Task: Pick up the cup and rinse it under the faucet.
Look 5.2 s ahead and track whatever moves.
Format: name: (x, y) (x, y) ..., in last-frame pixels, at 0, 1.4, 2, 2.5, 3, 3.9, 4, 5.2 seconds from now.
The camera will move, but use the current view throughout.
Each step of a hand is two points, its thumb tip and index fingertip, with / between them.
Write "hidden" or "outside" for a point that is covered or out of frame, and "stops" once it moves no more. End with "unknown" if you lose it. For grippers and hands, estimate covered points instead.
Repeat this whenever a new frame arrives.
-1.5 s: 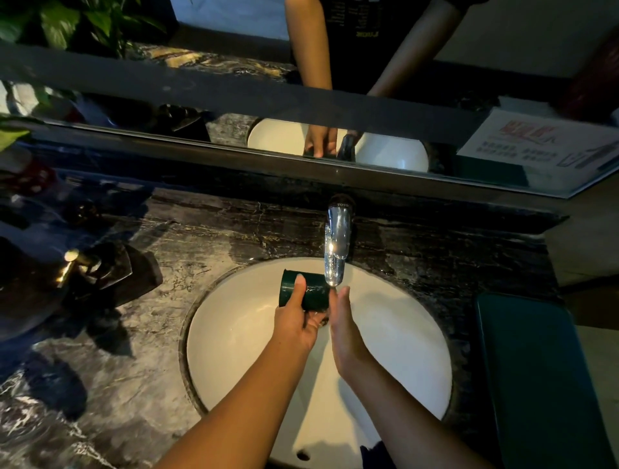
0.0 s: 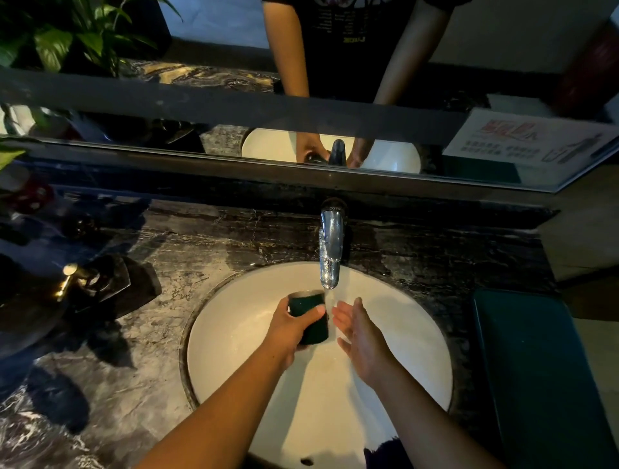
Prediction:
dark green cup: (309, 318) (328, 303) (327, 309) (326, 319) (316, 346) (321, 386) (321, 387) (314, 337)
left hand: (324, 308)/(307, 298) (302, 289)/(305, 288) (310, 289)/(316, 290) (309, 295)/(313, 292) (309, 306)/(317, 319) (309, 344)/(319, 363) (309, 345)/(318, 365) (303, 319)/(313, 316)
right hand: (357, 299)/(336, 302) (314, 315)/(329, 281) (315, 327)/(323, 289) (315, 328)/(321, 297) (316, 330)/(330, 319) (319, 353)/(318, 366) (319, 354)/(319, 368) (326, 306)/(336, 284)

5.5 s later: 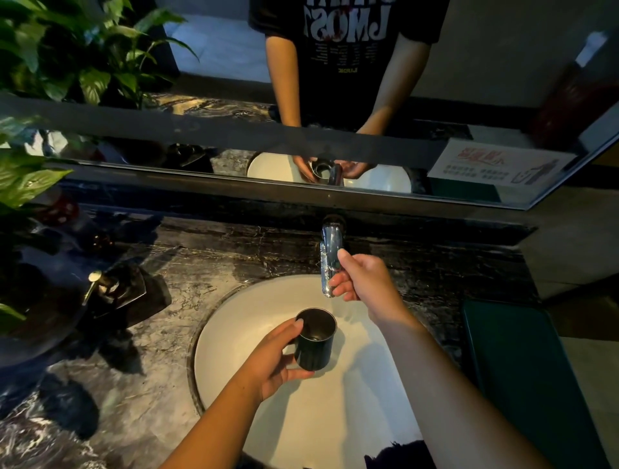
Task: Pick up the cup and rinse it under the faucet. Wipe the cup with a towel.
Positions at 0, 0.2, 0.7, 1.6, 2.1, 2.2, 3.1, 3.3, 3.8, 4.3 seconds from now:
dark green cup: (314, 339) (312, 342) (312, 341) (310, 351) (333, 388) (339, 394) (368, 445) (365, 453) (372, 462) (369, 459)
left hand: (306, 325)/(313, 321) (304, 327)/(310, 323) (303, 327)/(309, 323) (296, 334)/(308, 330) (323, 373)/(334, 362) (334, 382)/(340, 363) (371, 457)/(366, 414) (376, 467)/(362, 420) outside/(369, 429) (371, 468)/(366, 425)
right hand: (340, 253)/(333, 268) (337, 261)/(332, 275) (334, 269)/(328, 283) (326, 331)/(329, 310) (333, 398)/(339, 353) (341, 403)/(344, 357) outside outside/(436, 459) outside/(428, 457) outside

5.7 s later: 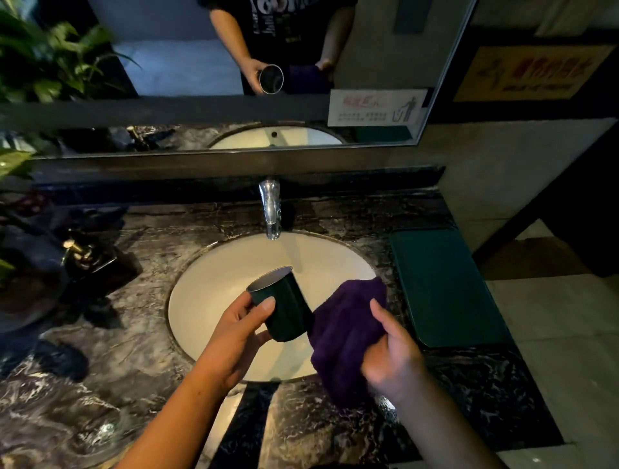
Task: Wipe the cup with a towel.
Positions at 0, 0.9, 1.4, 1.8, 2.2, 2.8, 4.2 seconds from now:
dark green cup: (280, 305) (269, 270) (262, 292) (279, 273) (257, 284) (271, 291) (278, 281)
purple towel: (346, 337) (318, 239) (283, 265) (326, 273) (286, 271) (293, 265) (316, 269)
left hand: (277, 301)/(280, 285) (244, 244)/(278, 243) (258, 237)/(283, 253) (247, 244)/(282, 247) (242, 230)/(278, 246) (265, 239)/(294, 254) (246, 250)/(283, 259)
right hand: (361, 301)/(343, 297) (296, 230)/(294, 222) (266, 283)/(260, 240) (305, 248)/(297, 249) (268, 293)/(261, 244) (277, 288)/(266, 249) (290, 259)/(279, 259)

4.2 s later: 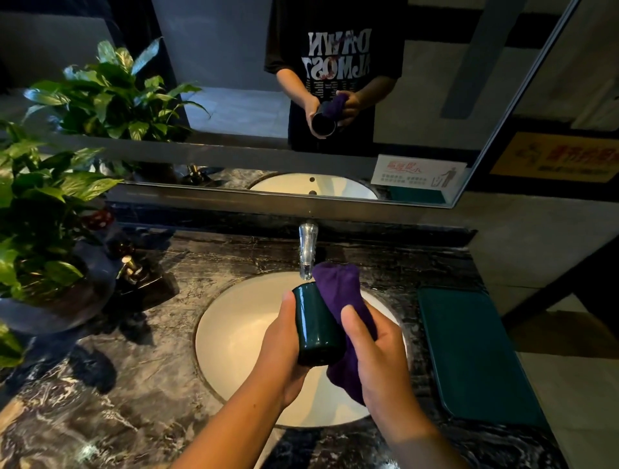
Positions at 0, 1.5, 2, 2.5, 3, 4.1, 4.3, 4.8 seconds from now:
dark green cup: (318, 324) (326, 337) (326, 343) (324, 309) (330, 319) (320, 350) (322, 318) (330, 316)
purple towel: (345, 314) (343, 308) (350, 328) (341, 339) (352, 348) (325, 323) (326, 351) (334, 345)
left hand: (293, 290)/(324, 302) (301, 290)/(345, 309) (304, 288)/(340, 308) (300, 283)/(341, 306) (313, 299)/(343, 315) (303, 294)/(338, 314) (296, 296)/(340, 318) (307, 293)/(350, 318)
right hand: (338, 306)/(325, 304) (345, 324)/(335, 299) (354, 325)/(340, 311) (353, 339)/(339, 312) (363, 348)/(346, 329) (331, 340)/(321, 306) (342, 354)/(326, 332) (346, 348)/(328, 332)

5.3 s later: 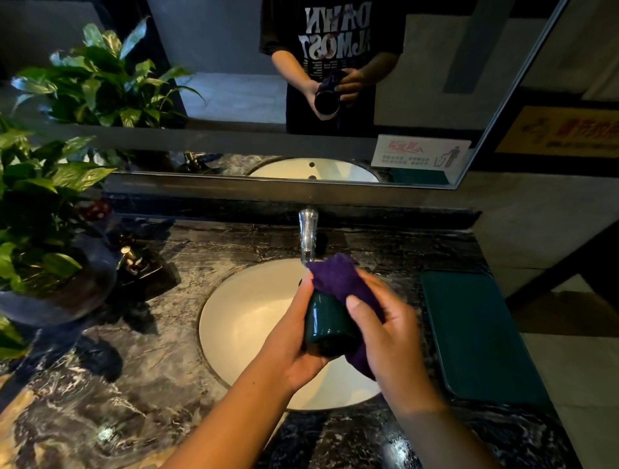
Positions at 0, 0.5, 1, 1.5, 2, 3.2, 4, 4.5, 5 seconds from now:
dark green cup: (329, 319) (333, 335) (334, 333) (328, 307) (324, 311) (311, 292) (291, 283) (323, 280) (318, 271)
purple towel: (346, 293) (347, 298) (353, 312) (329, 324) (358, 318) (305, 326) (344, 368) (336, 348) (339, 345)
left hand: (311, 273)/(350, 288) (304, 283)/(340, 301) (307, 279)/(344, 297) (305, 275)/(341, 297) (301, 283)/(335, 286) (287, 269)/(329, 293) (280, 265)/(301, 265) (348, 296)/(317, 253) (343, 288)/(313, 248)
right hand: (345, 297)/(340, 267) (350, 303)/(340, 278) (355, 313)/(344, 289) (344, 331)/(324, 309) (361, 299)/(350, 286) (318, 338)/(291, 310) (350, 341)/(337, 321) (364, 300)/(340, 286) (378, 284)/(336, 275)

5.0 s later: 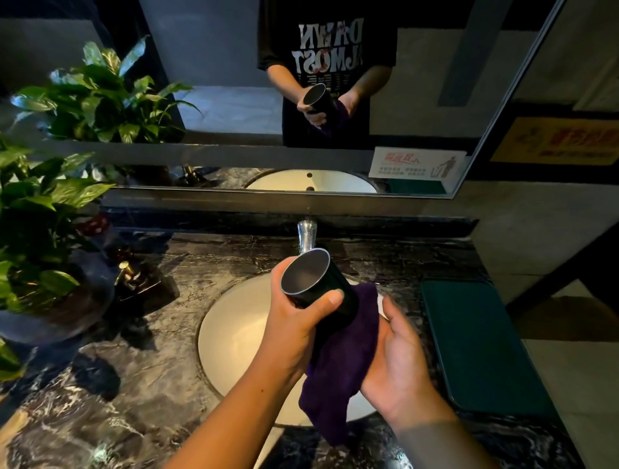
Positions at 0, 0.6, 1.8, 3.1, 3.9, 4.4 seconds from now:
dark green cup: (318, 285) (313, 297) (310, 332) (318, 346) (311, 342) (309, 337)
purple towel: (341, 360) (337, 372) (347, 281) (346, 339) (339, 324) (335, 335)
left hand: (344, 302)/(313, 261) (344, 313)/(308, 272) (325, 341)/(315, 288) (310, 314)/(333, 331) (300, 313)/(337, 319) (293, 309)/(318, 319)
right hand: (379, 296)/(337, 288) (365, 308)/(328, 307) (345, 270)/(334, 259) (305, 353)/(329, 275) (333, 327)/(324, 301) (297, 338)/(318, 266)

